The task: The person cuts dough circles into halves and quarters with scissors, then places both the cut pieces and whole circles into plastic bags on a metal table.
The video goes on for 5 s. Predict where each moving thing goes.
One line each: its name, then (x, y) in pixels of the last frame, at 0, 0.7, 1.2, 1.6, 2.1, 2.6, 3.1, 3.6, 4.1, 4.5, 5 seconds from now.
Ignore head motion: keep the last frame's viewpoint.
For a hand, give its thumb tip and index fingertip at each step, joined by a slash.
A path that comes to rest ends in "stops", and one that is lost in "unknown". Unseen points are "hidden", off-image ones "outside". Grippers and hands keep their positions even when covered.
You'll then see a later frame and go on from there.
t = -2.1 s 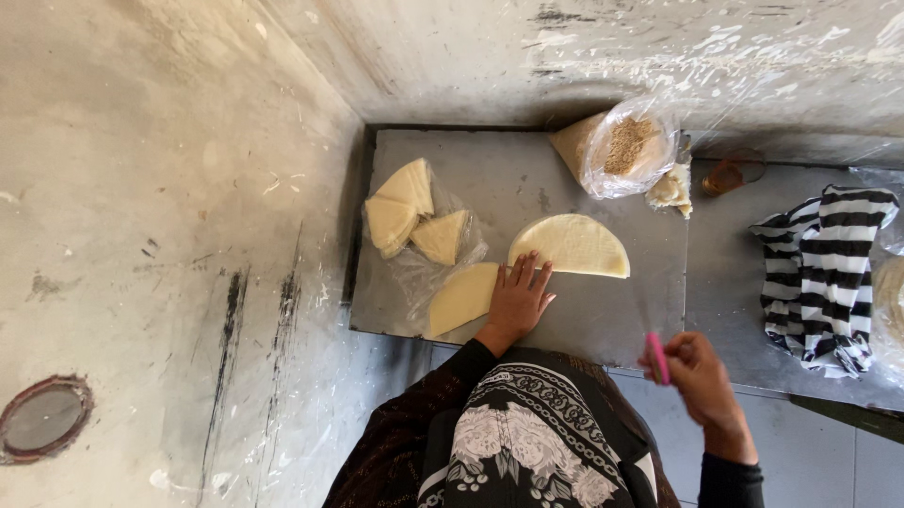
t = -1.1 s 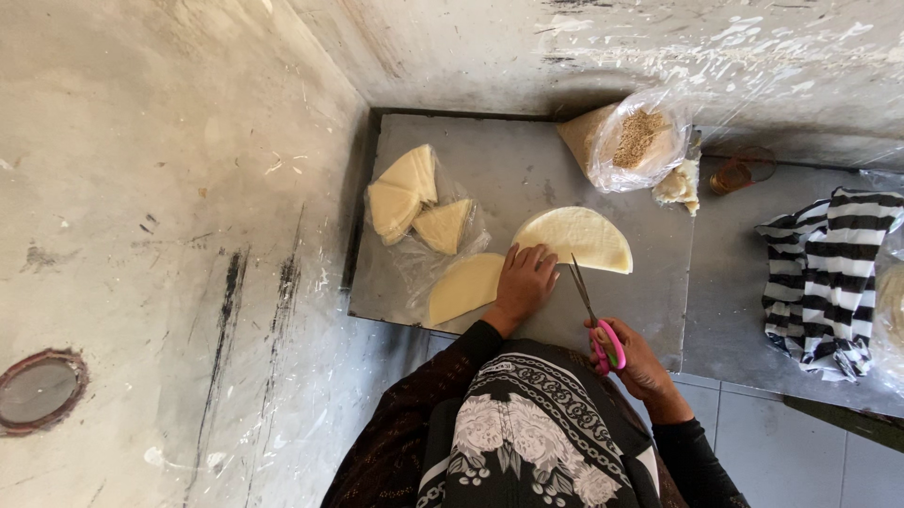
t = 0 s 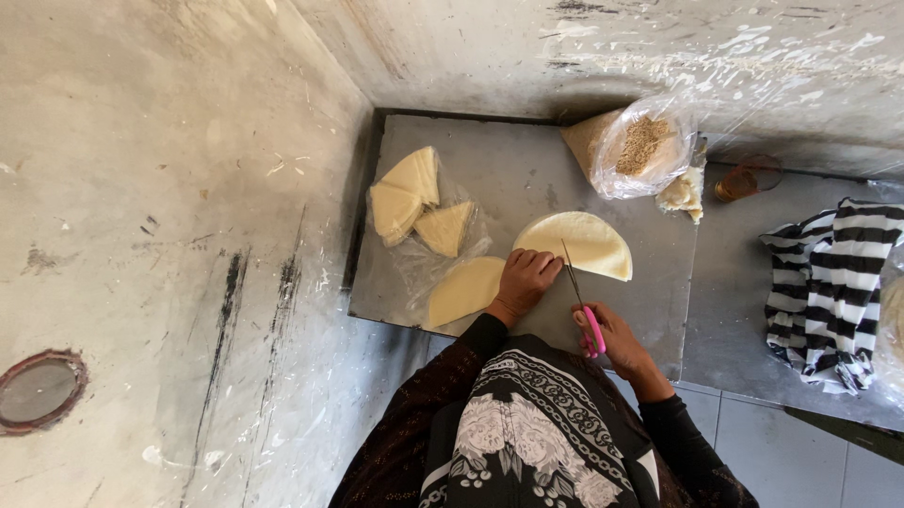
pink-handled scissors: (583, 308) (582, 307) (582, 307) (583, 298) (578, 290) (572, 277) (570, 277) (565, 266) (561, 258) (564, 262) (635, 305)
left hand: (555, 265)/(560, 258) (547, 259)/(531, 248) (550, 255)/(518, 235) (549, 254)/(521, 237) (548, 253)/(529, 236) (545, 251)/(535, 240) (543, 251)/(532, 240) (544, 253)/(534, 240) (543, 254)/(532, 242) (540, 254)/(532, 240) (499, 294)/(499, 276)
right hand: (578, 313)/(571, 313) (575, 314)/(571, 316) (573, 317)/(573, 316) (579, 305)/(577, 315) (567, 298)/(569, 303) (561, 282)/(564, 293) (561, 285)/(564, 293) (551, 272)/(559, 282) (548, 262)/(556, 275) (552, 268)/(557, 282) (623, 313)/(621, 316)

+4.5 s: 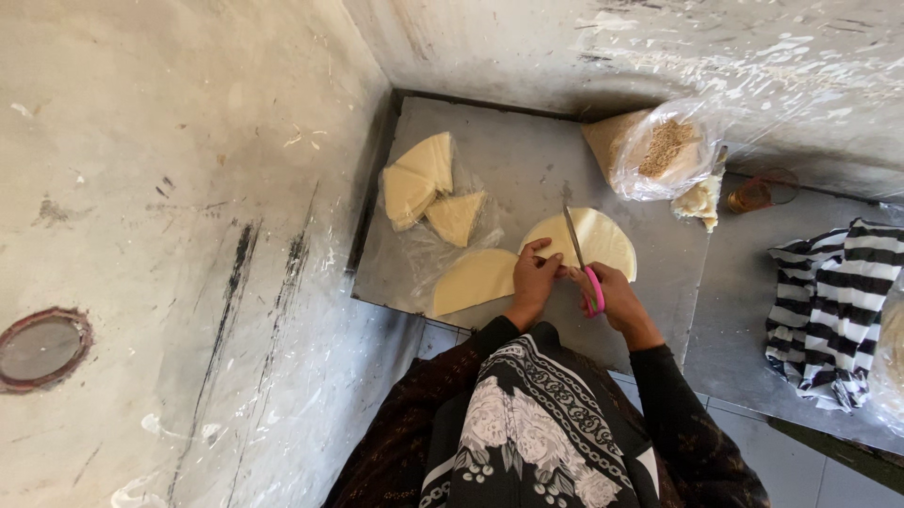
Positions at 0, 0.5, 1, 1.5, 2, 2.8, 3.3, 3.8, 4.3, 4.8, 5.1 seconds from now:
pink-handled scissors: (583, 265) (653, 314) (658, 339) (659, 341) (664, 340) (646, 349) (623, 340) (618, 322) (616, 322) (614, 322) (617, 313)
stack of dough sheets: (590, 240) (603, 246) (611, 251) (617, 250) (628, 253) (617, 251) stops
dough wedge stack: hidden (541, 272) (567, 259) stops
left hand: (558, 255)/(550, 240) (515, 293)/(515, 274) (592, 234)/(575, 205) (593, 228)/(587, 217) (617, 241)/(613, 224) (595, 251)/(580, 234) (604, 266)/(569, 222) (604, 270)/(572, 226) stops
right hand: (572, 270)/(574, 284) (640, 320)/(637, 324) (641, 343)/(640, 343) (642, 343)/(641, 344) (646, 342)/(644, 341) (641, 355)/(628, 358) (622, 343)/(608, 353) (608, 323)/(605, 336) (604, 321)/(604, 336) (600, 323)/(601, 333) (608, 315)/(603, 329)

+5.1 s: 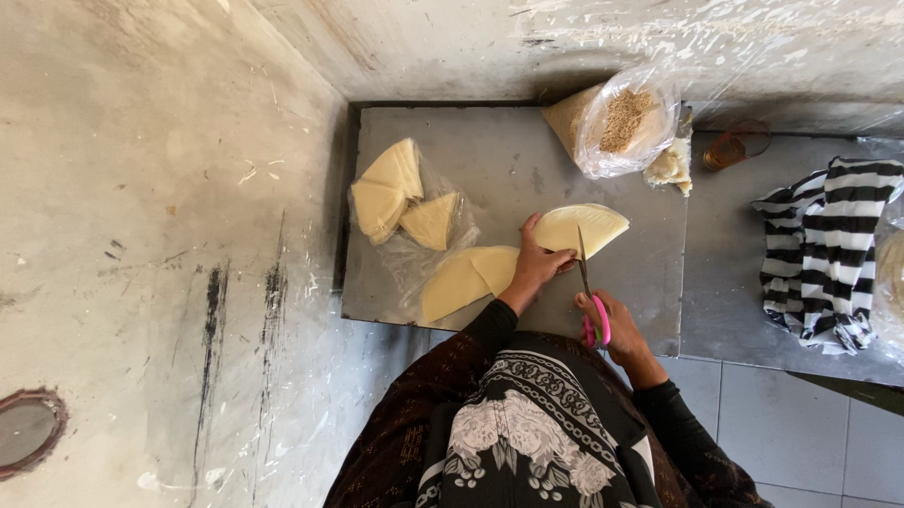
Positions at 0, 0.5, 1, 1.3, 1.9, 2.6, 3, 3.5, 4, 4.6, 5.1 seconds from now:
pink-handled scissors: (589, 294) (587, 289) (585, 276) (584, 277) (584, 266) (581, 255) (581, 258) (649, 293) (648, 277) (636, 281) (622, 292)
stack of dough sheets: (581, 227) (580, 229) (580, 229) (580, 229) (580, 227) (578, 228) (576, 228) (574, 229) (581, 232) (583, 232) (597, 235)
left hand: (571, 252)/(539, 216) (571, 254)/(541, 215) (570, 256)/(549, 219) (569, 254)/(548, 218) (569, 254)/(549, 220) (568, 254)/(547, 222) (569, 253)/(539, 219) (541, 244)/(526, 222) (551, 242)/(533, 228) (553, 244)/(549, 220) (592, 235)/(592, 209)
right hand: (580, 297)/(579, 311) (573, 292)/(577, 306) (575, 281)/(579, 297) (568, 282)/(577, 293) (571, 268)/(574, 283) (568, 259)/(572, 271) (564, 266)/(578, 271) (629, 293)/(658, 280) (626, 298)/(667, 269) (626, 289)/(646, 248) (604, 242)/(611, 231)

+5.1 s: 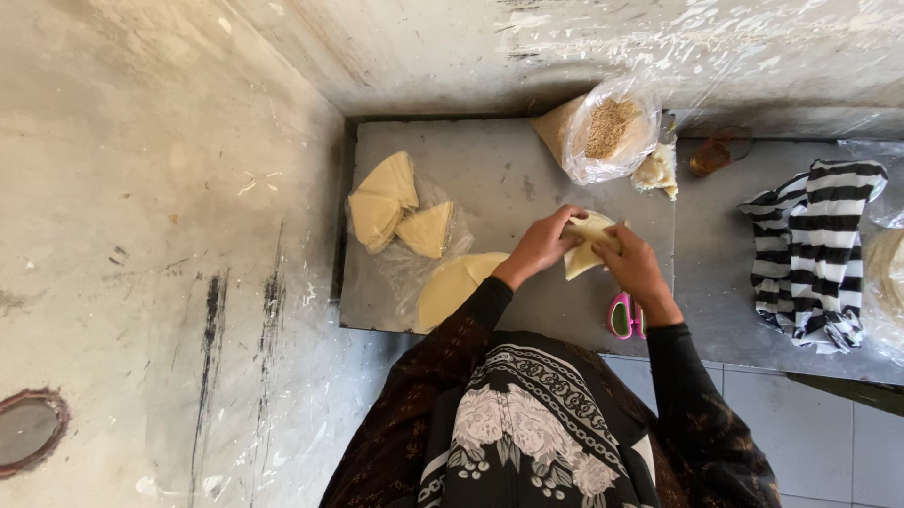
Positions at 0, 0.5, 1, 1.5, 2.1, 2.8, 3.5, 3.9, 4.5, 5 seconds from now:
stack of dough sheets: (588, 240) (583, 228) (583, 239) (537, 303) (471, 277) (473, 284) (477, 298) (422, 303) (384, 259) (400, 265)
clear plastic bag: (421, 258) (421, 258) (421, 258) (421, 258) (421, 258) (421, 258) (415, 265) (414, 263) (390, 263) (402, 260)
left hand: (582, 239)/(581, 215) (577, 228)/(574, 203) (574, 236)/(576, 225) (531, 311)/(524, 278) (463, 284)/(446, 264) (468, 287)/(455, 271) (408, 300)/(387, 288) (386, 295)/(382, 290) (383, 301)/(379, 296) (395, 311)/(390, 308)
right hand: (594, 246)/(601, 235) (587, 233)/(608, 207) (585, 235)/(602, 221) (547, 309)/(549, 289) (482, 279)/(487, 256) (483, 281)/(484, 264) (482, 298)/(483, 290) (420, 302)/(428, 283) (390, 246)/(394, 235) (413, 272)/(400, 250)

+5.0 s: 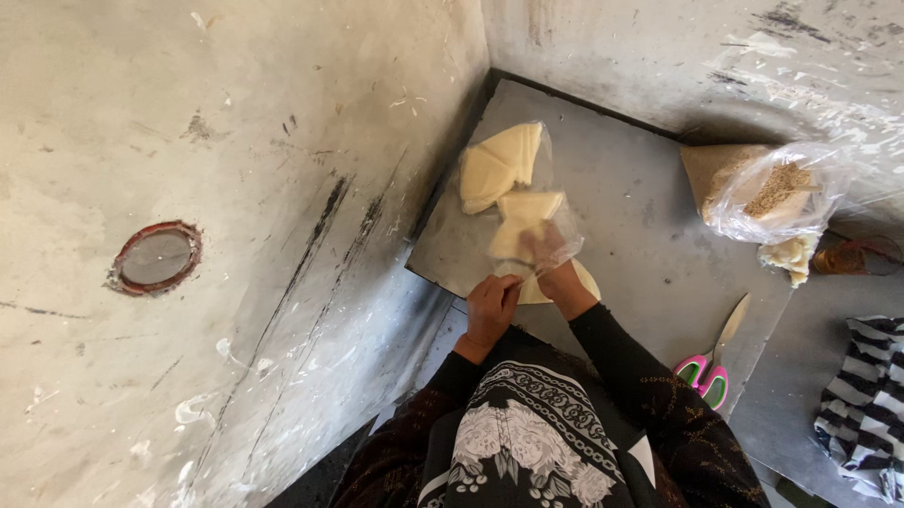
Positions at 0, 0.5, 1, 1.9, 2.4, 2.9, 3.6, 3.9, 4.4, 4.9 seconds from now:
stack of dough sheets: (514, 241) (515, 224) (546, 254) (537, 263) (537, 284) (519, 262) (526, 212) (527, 212) stops
left hand: (518, 285)/(516, 280) (513, 297)/(506, 296) (536, 278)/(541, 260) (525, 278)/(516, 270) (530, 285)/(526, 270) (493, 269)/(483, 257) (505, 284)/(504, 276) (508, 286)/(505, 279) (508, 293)/(510, 284) (502, 301)/(485, 280)
right hand: (523, 253)/(522, 227) (515, 222)/(526, 207) (552, 271)/(561, 250) (543, 276)/(549, 255) (541, 286)/(539, 274) (523, 264)/(535, 244) (530, 211)/(553, 203) (525, 214)/(562, 197) (530, 241)/(550, 210) (582, 284)/(586, 270)

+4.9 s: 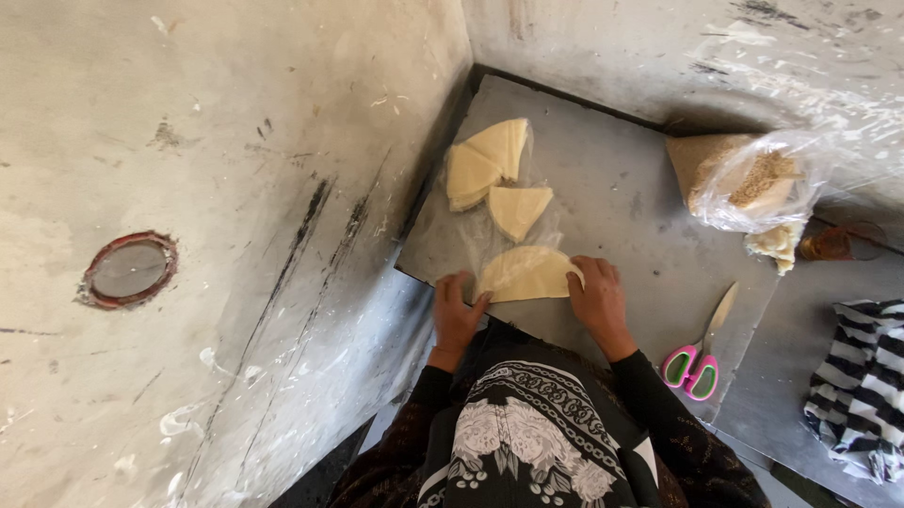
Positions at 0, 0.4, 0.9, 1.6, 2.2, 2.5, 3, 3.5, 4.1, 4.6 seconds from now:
pink-handled scissors: (705, 343) (705, 343) (705, 343) (705, 343) (727, 339) (729, 346) (731, 374) (709, 396) (688, 377) (683, 367)
half-circle dough stack: (527, 275) (541, 285) (561, 290) (744, 292) (764, 284) (772, 289) (764, 309) (772, 326) (764, 335) (784, 328)
left hand: (488, 296)/(470, 277) (498, 301)/(473, 286) (505, 296)/(485, 284) (623, 286)/(618, 252) (605, 277)/(600, 268) (601, 279)/(599, 272) (612, 296)/(597, 270) (612, 287)/(607, 282) (618, 290)/(607, 287) (637, 298)/(595, 275)
right hand: (567, 274)/(570, 260) (556, 283)/(576, 266) (561, 282)/(572, 273) (695, 279)/(712, 268) (692, 357)/(714, 355) (702, 367)/(728, 363) (717, 397)/(737, 393) (707, 420)/(706, 401) (700, 397)/(677, 381) (692, 385)/(671, 371)

